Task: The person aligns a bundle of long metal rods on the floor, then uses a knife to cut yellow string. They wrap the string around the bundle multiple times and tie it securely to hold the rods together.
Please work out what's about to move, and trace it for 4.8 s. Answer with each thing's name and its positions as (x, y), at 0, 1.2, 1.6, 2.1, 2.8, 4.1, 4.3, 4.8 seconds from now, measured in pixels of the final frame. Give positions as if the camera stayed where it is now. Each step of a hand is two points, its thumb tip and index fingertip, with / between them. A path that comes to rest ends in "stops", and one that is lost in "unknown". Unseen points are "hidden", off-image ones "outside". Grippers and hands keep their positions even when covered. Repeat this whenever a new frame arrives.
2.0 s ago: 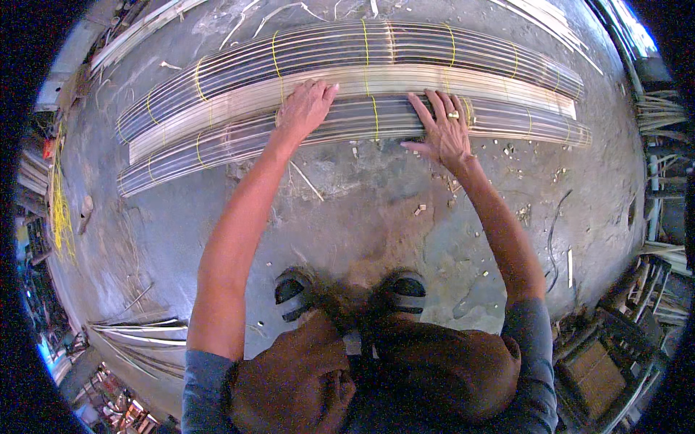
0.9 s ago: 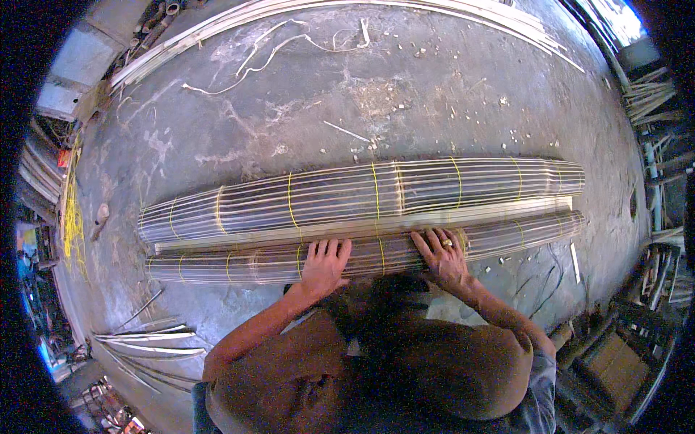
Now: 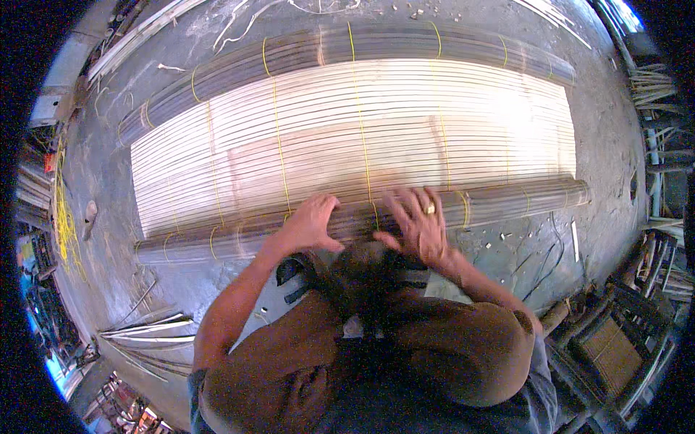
bamboo slat blind with yellow stitching: (358, 136) (352, 85) (358, 83) (355, 110) (342, 86) (352, 72) (354, 95) (355, 103)
left hand: (341, 247)/(337, 204) (336, 127)/(319, 122) (334, 102)/(320, 114) (329, 143)/(319, 149) (366, 140)/(333, 97) (359, 130)/(322, 123) (363, 167)/(326, 161) (361, 170)/(330, 150)
right hand: (382, 230)/(387, 195) (363, 136)/(369, 109) (407, 103)/(420, 103) (406, 153)/(412, 135) (368, 87)/(362, 39) (423, 115)/(417, 106) (424, 150)/(422, 138) (390, 199)/(384, 160)

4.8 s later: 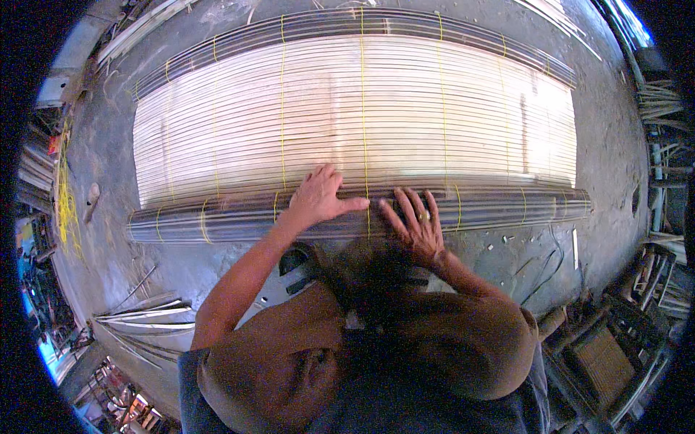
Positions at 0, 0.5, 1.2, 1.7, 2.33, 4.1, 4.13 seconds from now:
bamboo slat blind with yellow stitching: (364, 136) (364, 110) (314, 89) (274, 98) (278, 117) (363, 156) (366, 164)
left hand: (364, 208)/(336, 181) (363, 153)/(344, 145) (342, 95)/(331, 94) (149, 150)/(114, 147) (106, 223)/(98, 223) (336, 155)/(319, 164) (338, 165)/(319, 174)
right hand: (390, 234)/(388, 199) (397, 176)/(391, 139) (414, 152)/(398, 110) (413, 162)/(401, 120) (404, 162)/(396, 120) (432, 168)/(427, 160) (434, 177)/(428, 169)

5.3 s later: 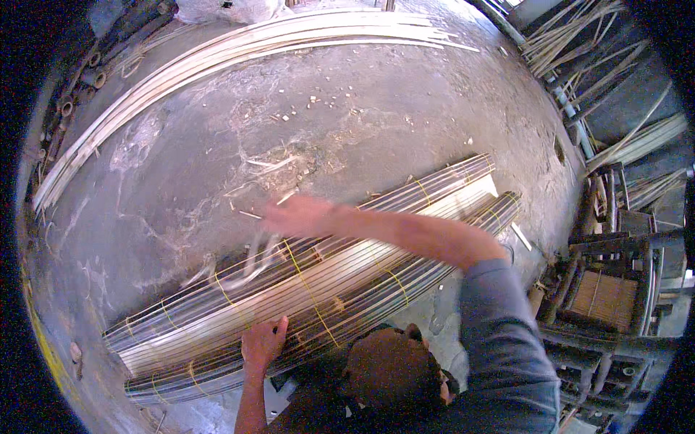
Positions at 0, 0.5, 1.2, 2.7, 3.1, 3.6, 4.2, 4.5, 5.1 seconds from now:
bamboo slat blind with yellow stitching: (315, 284) (308, 292) (292, 263) (276, 248) (265, 266) (270, 244) (264, 224) (290, 227) (318, 242)
left hand: (287, 319)/(277, 327) (281, 318)/(275, 321) (283, 318)/(275, 326) (266, 257)/(254, 265) (269, 272)/(256, 277) (257, 237)/(246, 243) (259, 218)/(238, 203) (259, 232)/(226, 206) (270, 294)/(252, 281)
right hand: (289, 215)/(273, 200) (420, 189)/(418, 166) (336, 294)/(322, 268) (326, 237)/(342, 234) (340, 308)/(327, 283) (314, 276)/(290, 232) (294, 168)/(298, 153) (312, 201)/(311, 191) (360, 256)/(357, 227)

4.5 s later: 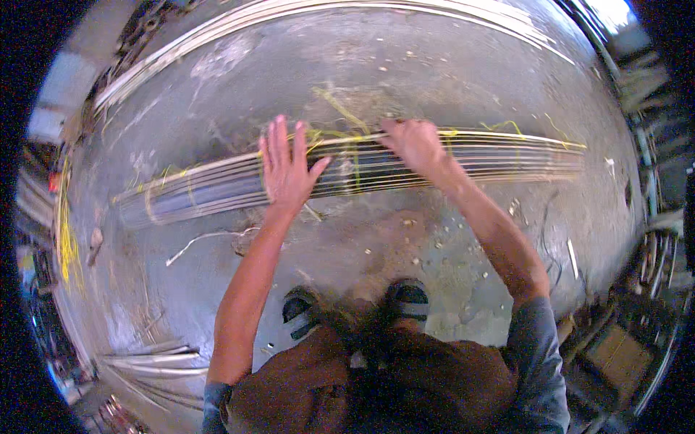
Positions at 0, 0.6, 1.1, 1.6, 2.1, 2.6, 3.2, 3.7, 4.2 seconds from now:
bamboo slat blind with yellow stitching: (353, 163) (357, 184) (342, 176) (345, 159) (352, 155) (363, 158) (405, 144) (379, 153) (371, 170)
short thick bamboo log: hidden (546, 350) (546, 350) (546, 350) (546, 350) (546, 350) (546, 350) (540, 343) (488, 244)
left hand: (320, 159)/(294, 125) (314, 227)/(300, 206) (320, 230)/(299, 206) (298, 216)/(282, 186) (349, 138)/(338, 134) (377, 150)/(363, 165) (370, 197)/(380, 151) (395, 207)/(392, 156) (403, 218)/(396, 162)
right hand: (381, 144)/(382, 135) (417, 195)/(421, 166) (419, 170)/(439, 150) (461, 193)/(462, 191) (467, 195)/(452, 185) (464, 210)/(458, 199) (486, 238)/(484, 218) (510, 360)/(524, 370) (473, 285)/(498, 273)

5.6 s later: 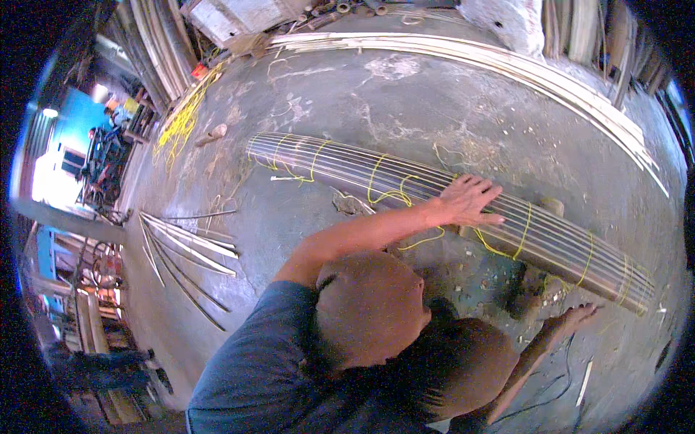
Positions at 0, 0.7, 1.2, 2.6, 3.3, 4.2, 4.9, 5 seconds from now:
bamboo slat blind with yellow stitching: (456, 206) (427, 212) stops
long knife with black handle: hidden hidden hidden hidden hidden outside (233, 71) (239, 74)
left hand: (501, 225)/(500, 188) (443, 185)/(443, 171) (230, 394)/(228, 393) (134, 148)/(136, 155) (164, 107)/(166, 112) (182, 76)/(183, 79) (212, 92)/(211, 93) (213, 90)/(211, 90)
right hand: (595, 297)/(594, 292) (451, 265)/(457, 244) (487, 367)/(487, 380) (221, 20)/(227, 21) outside outside (224, 72)/(230, 69) (229, 78)/(235, 74)

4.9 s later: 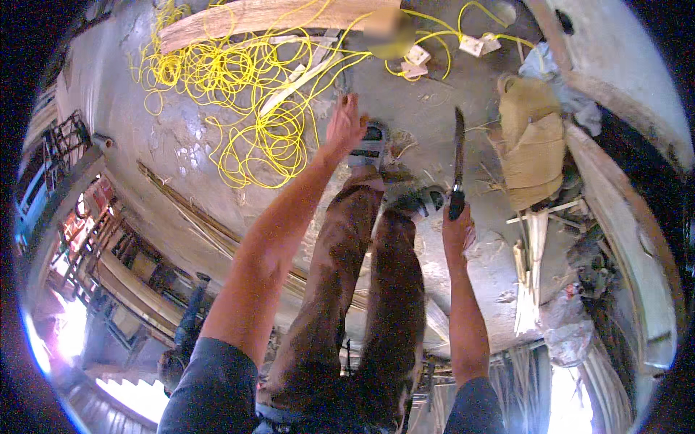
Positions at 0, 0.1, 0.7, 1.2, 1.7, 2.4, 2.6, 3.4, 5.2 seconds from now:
long knife with black handle: (458, 165) (458, 152) (446, 143) (442, 138) (443, 141) (458, 298) (495, 347) outside (417, 381)
yellow string with small wooden block: (413, 61) (413, 61) (411, 79) (404, 74) (410, 80) (422, 305) (460, 360) (409, 412) (367, 346)
left hand: (369, 118)/(359, 101) (368, 93)/(357, 73) (387, 124)/(388, 117) (384, 96)/(377, 74) (390, 102)/(390, 88) (376, 323)/(380, 310) (327, 342)/(321, 322) (392, 396)/(399, 382) (368, 343)/(365, 339)
right hand: (448, 208)/(460, 210) (442, 188)/(456, 190) (430, 180)/(443, 181) (423, 178)/(437, 178) (421, 178)/(437, 176) (435, 313)/(428, 319) (445, 362)/(439, 360) outside/(386, 433) (407, 388)/(407, 386)

